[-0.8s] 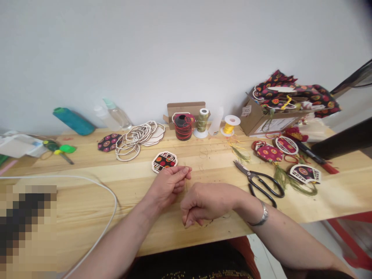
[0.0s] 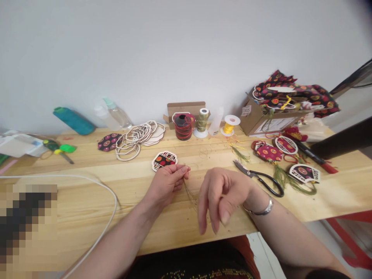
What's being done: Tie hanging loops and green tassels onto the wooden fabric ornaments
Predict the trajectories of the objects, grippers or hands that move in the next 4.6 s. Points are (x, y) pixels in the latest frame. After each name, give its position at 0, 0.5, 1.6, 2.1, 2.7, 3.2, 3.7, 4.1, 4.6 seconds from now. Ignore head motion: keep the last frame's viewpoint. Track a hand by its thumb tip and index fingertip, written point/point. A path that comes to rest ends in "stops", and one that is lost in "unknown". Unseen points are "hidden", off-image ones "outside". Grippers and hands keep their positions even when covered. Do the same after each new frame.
black scissors: (257, 177) (257, 177) (257, 177) (257, 177) (257, 177) (253, 179) (253, 180) (232, 198) (215, 190)
left hand: (192, 167)/(189, 173) (194, 170)/(192, 176) (195, 175)/(195, 179) (192, 171)/(195, 175) (190, 169)/(192, 171) (189, 168)/(190, 170) (187, 166)/(188, 167) (186, 165)/(188, 167) (190, 169)/(193, 170)
right hand: (219, 224)/(213, 231) (190, 171)/(188, 171) (188, 170)/(193, 174) (189, 166)/(192, 172) (192, 160)/(195, 168) (255, 178)/(256, 179) (260, 187)/(258, 181) (220, 206)/(225, 197) (203, 195)/(220, 197)

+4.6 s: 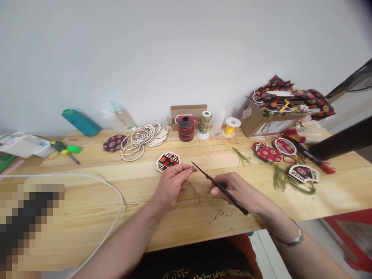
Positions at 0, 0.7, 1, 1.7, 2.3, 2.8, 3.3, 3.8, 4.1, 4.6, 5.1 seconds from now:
black scissors: (220, 187) (217, 184) (217, 184) (242, 181) (255, 180) (257, 177) stops
green thread tassel: (191, 184) (192, 185) (192, 185) (185, 178) (187, 179) (186, 178) (189, 178) stops
left hand: (195, 168)/(197, 170) (197, 170)/(197, 171) (196, 169)/(197, 171) (184, 160)/(183, 160) (186, 161)/(186, 162) (185, 160)/(187, 162) (188, 161)/(190, 162) (190, 162)/(191, 162) stops

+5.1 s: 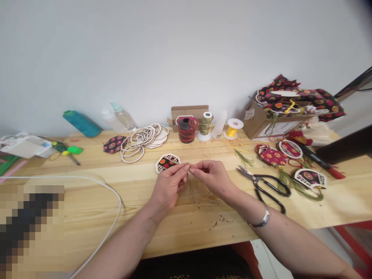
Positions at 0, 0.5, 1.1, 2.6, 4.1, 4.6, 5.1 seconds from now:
green thread tassel: (189, 184) (191, 186) (194, 187) (196, 177) (188, 166) (191, 166) (193, 171)
left hand: (191, 166)/(192, 166) (194, 170)/(196, 172) (196, 173)/(201, 176) (195, 172)/(201, 166) (183, 166)/(183, 164) (190, 169)/(192, 167) (193, 172)/(198, 172)
right hand: (190, 170)/(189, 173) (194, 168)/(190, 164) (194, 167)/(197, 172) (197, 164)/(196, 168) (193, 166)/(193, 170) (195, 163)/(192, 161) (194, 169)/(196, 170)

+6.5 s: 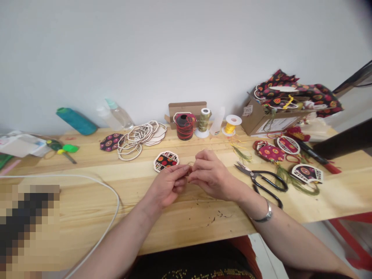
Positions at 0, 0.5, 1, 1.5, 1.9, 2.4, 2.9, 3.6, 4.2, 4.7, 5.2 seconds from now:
green thread tassel: (189, 173) (188, 175) (187, 177) (186, 178) (186, 179) (189, 185) (191, 188) stops
left hand: (191, 166)/(190, 172) (189, 165)/(186, 170) (189, 166)/(187, 168) (187, 166)/(186, 167) (187, 166)/(186, 167) (191, 169)/(187, 172) (193, 170)/(189, 177) (198, 174)/(196, 176) (196, 173)/(195, 175) stops
right hand: (193, 177)/(190, 183) (193, 183)/(194, 190) (192, 188)/(192, 195) (190, 203)/(189, 208) (190, 214)/(190, 217) (205, 241)/(201, 234) (193, 174)/(187, 157) (192, 169)/(193, 171) (201, 153)/(194, 154) (196, 166)/(190, 163) (193, 169)/(192, 168)

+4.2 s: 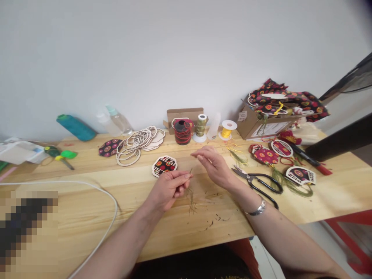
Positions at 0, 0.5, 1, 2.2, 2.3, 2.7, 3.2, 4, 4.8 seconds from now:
green thread tassel: (191, 190) (190, 190) (190, 191) (182, 184) (182, 184) (183, 183) (185, 185) (186, 188) (188, 187)
left hand: (194, 176)/(193, 178) (193, 175)/(192, 176) (193, 174)/(192, 176) (183, 171)/(183, 172) (182, 171)/(183, 171) (184, 172)/(185, 171) (187, 174)/(188, 174) (190, 175)/(191, 180) (190, 173)/(191, 175)
right hand: (199, 157)/(192, 159) (194, 170)/(188, 167) (191, 172)/(190, 172) (195, 109)/(193, 109) (196, 103)/(194, 104) (221, 139)/(205, 126) (222, 174)/(223, 181) (189, 170)/(191, 174) (248, 181)/(242, 175)

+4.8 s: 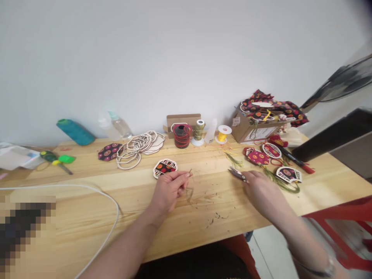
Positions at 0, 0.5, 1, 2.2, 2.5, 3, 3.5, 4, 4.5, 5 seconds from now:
black scissors: (245, 181) (243, 190) (218, 201) (213, 193) (214, 193) (219, 202) (244, 201) (252, 189) (252, 186) (252, 186)
green thread tassel: (189, 187) (189, 187) (187, 187) (189, 189) (189, 189) (184, 185) (178, 183) (183, 174) (186, 177) (183, 175)
left hand: (192, 174)/(192, 175) (190, 172)/(190, 175) (189, 172)/(189, 174) (192, 175)/(192, 177) (192, 175)/(192, 177) (185, 169)/(185, 170) (180, 167)/(183, 167) (186, 172)/(187, 171) (189, 172)/(190, 173) (186, 168)/(187, 169)
right hand: (244, 180)/(238, 175) (248, 197)/(243, 188) (216, 201)/(210, 215) (207, 193)/(207, 209) (206, 191)/(209, 208) (211, 211)/(216, 215) (247, 205)/(248, 206) (249, 186)/(250, 189) (207, 174)/(208, 176) (190, 176)/(191, 180)

